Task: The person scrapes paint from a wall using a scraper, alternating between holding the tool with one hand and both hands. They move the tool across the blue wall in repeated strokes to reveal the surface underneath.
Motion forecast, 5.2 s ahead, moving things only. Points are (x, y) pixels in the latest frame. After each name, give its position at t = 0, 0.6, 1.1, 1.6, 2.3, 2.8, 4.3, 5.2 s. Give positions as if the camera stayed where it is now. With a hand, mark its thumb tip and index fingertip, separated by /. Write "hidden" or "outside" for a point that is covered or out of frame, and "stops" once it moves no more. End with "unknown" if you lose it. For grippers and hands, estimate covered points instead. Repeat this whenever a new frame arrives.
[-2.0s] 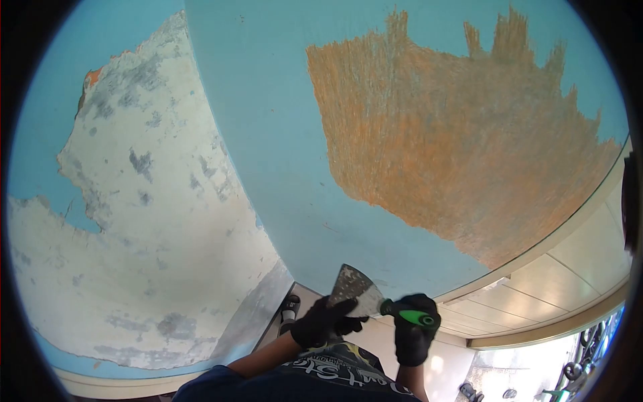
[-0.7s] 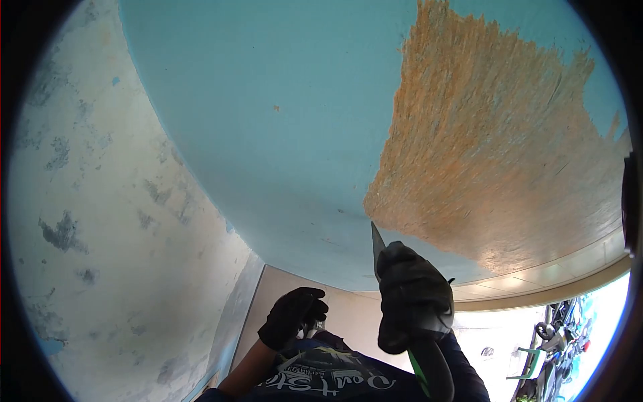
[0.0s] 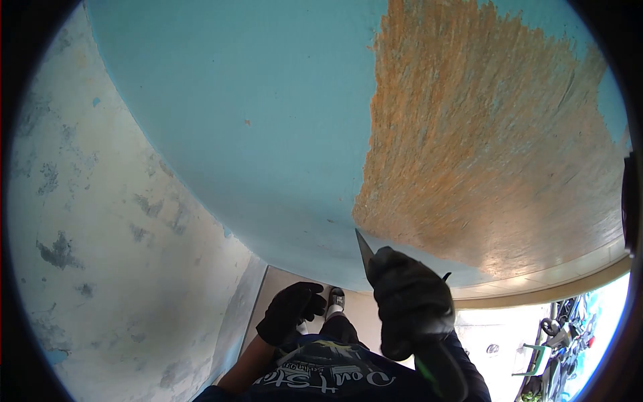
metal paint scraper with green and black handle: (402, 310) (403, 308) (397, 312) (394, 313) (401, 318) (394, 317) (350, 328) (366, 304)
left hand: (306, 292)/(319, 291) (311, 292)/(322, 297) (309, 297)/(316, 303) (304, 296)/(313, 305) (303, 294)/(313, 299) (304, 294)/(312, 300) (321, 291)/(323, 289) (361, 343)/(357, 320)
right hand: (387, 360)/(397, 338) (386, 357)/(385, 336) (369, 346)/(382, 325) (370, 346)/(379, 330) (364, 347)/(374, 326) (376, 358)/(382, 338) (374, 334)/(379, 302) (460, 285)/(426, 297)

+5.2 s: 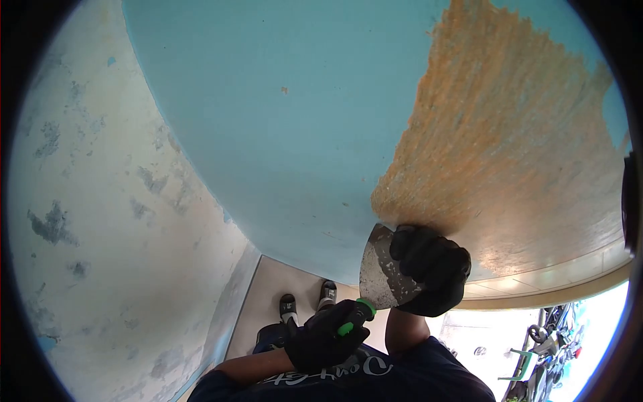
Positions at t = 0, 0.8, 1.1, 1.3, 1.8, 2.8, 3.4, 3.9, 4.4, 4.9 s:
metal paint scraper with green and black handle: (376, 291) (372, 283) (369, 284) (367, 283) (356, 268) (350, 267) (357, 271) (363, 272) (367, 273) (363, 291)
left hand: (366, 333)/(361, 309) (362, 314)/(357, 295) (354, 319)/(346, 293) (353, 320)/(343, 297) (339, 308)/(327, 284) (340, 314)/(327, 284) (329, 311)/(318, 279) (339, 317)/(327, 284) (339, 304)/(328, 284) (343, 323)/(344, 318)
right hand: (473, 271)/(439, 283) (404, 241)/(404, 247) (443, 267)/(425, 278) (437, 269)/(423, 276) (438, 260)/(418, 276) (442, 259)/(420, 269) (475, 263)/(438, 279) (500, 252)/(458, 271) (488, 249)/(450, 274) (440, 289)/(417, 285)

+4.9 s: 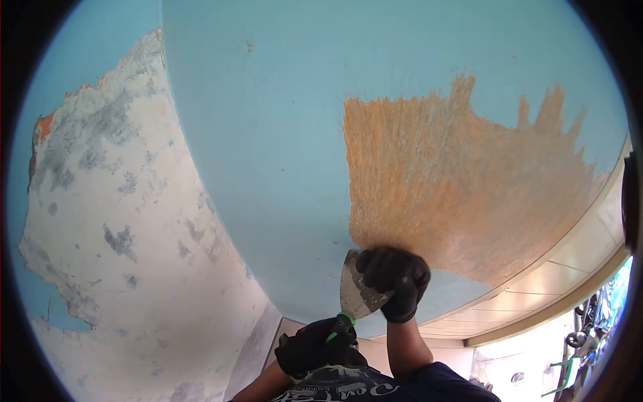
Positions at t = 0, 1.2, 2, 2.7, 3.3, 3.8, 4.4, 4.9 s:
metal paint scraper with green and black handle: (355, 303) (381, 365) (411, 381) (408, 378) (571, 248) (564, 244) (581, 232) (467, 314)
left hand: (347, 338)/(349, 336) (386, 395)/(377, 382) (343, 361)/(350, 362) (298, 361)/(297, 360) (291, 341)/(288, 335) (298, 330)/(298, 322) (309, 335)/(312, 327) (317, 347)/(322, 340)
right hand: (404, 282)/(388, 285) (369, 370)/(360, 366) (403, 382)/(390, 380) (401, 384)/(393, 382) (576, 253)/(594, 220) (578, 244)/(596, 209) (585, 237)/(604, 204) (455, 318)/(451, 298)

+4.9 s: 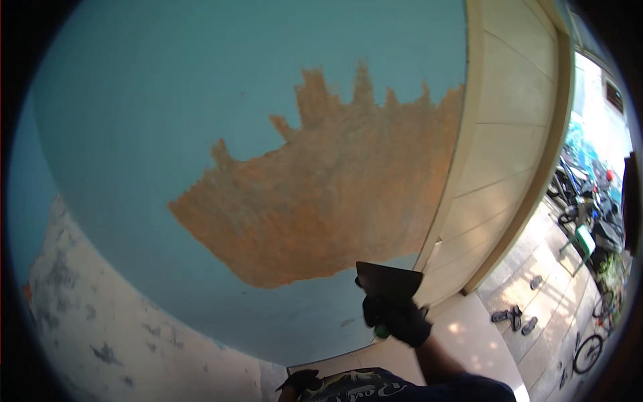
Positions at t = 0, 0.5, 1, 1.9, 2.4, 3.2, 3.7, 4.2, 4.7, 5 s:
metal paint scraper with green and black handle: (387, 294) (358, 330) (347, 338) (301, 340) (261, 332) (253, 320) (253, 329) (250, 325) (246, 323) (260, 330)
left hand: (317, 377)/(318, 369) (368, 369)/(369, 358) (373, 365)/(369, 352) (311, 371)/(294, 351) (277, 364)/(256, 348) (258, 346)/(242, 336) (263, 358)/(248, 349) (259, 353)/(245, 342) stops
right hand: (376, 304)/(363, 289) (355, 331)/(343, 321) (371, 296)/(346, 303) (334, 303)/(328, 318) (285, 296)/(286, 312) (304, 298)/(297, 296) (277, 305)/(274, 306) (285, 301)/(282, 308) (272, 297)/(275, 309) (317, 293)/(313, 302)

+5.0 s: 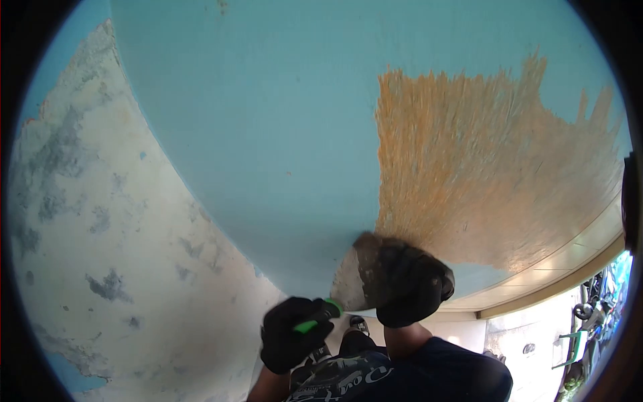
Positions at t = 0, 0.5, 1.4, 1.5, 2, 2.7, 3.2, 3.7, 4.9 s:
metal paint scraper with green and black handle: (347, 294) (345, 291) (357, 303) (352, 296) (353, 302) (352, 305) (350, 304) (351, 302) (373, 295)
left hand: (328, 326)/(318, 309) (330, 323)/(319, 307) (339, 326)/(327, 313) (335, 323)/(325, 311) (333, 323)/(325, 315) (333, 323)/(325, 318) (328, 322)/(324, 316) (328, 320)/(323, 312) (349, 326)/(337, 311)
right hand: (431, 276)/(422, 285) (436, 277)/(413, 294) (434, 285)/(415, 297) (435, 282)/(414, 296) (432, 273)/(415, 289) (436, 269)/(419, 290) (436, 270)/(415, 293) (436, 274)/(414, 295) (480, 275)/(463, 257)

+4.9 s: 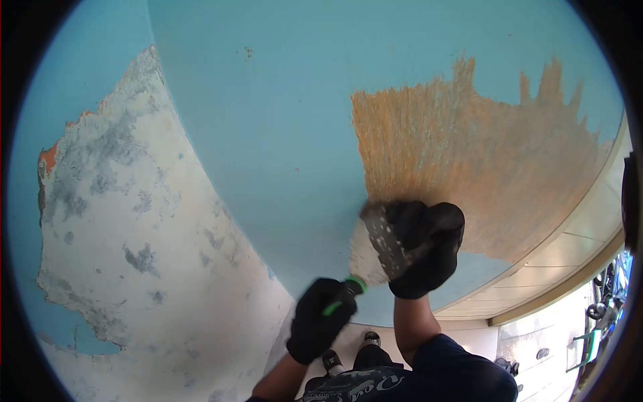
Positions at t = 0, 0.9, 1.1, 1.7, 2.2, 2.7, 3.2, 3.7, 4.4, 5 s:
metal paint scraper with green and black handle: (367, 268) (364, 345) (385, 357) (428, 360) (405, 334) (383, 296) (388, 280) (385, 279) (380, 277) (379, 279)
left hand: (351, 306)/(340, 292) (373, 354)/(378, 348) (396, 362)/(397, 358) (427, 354)/(433, 338) (406, 327)/(406, 309) (382, 288)/(385, 269) (378, 289)/(363, 252) (361, 267)/(360, 248) (360, 262)/(361, 245) (353, 250)/(358, 247)
right hand: (450, 239)/(435, 226) (364, 334)/(360, 329) (388, 351)/(380, 341) (451, 379)/(452, 361) (435, 360)/(452, 337) (426, 315)/(422, 285) (408, 308)/(423, 287) (403, 309)/(415, 290) (397, 310)/(412, 292) (392, 309)/(410, 292)

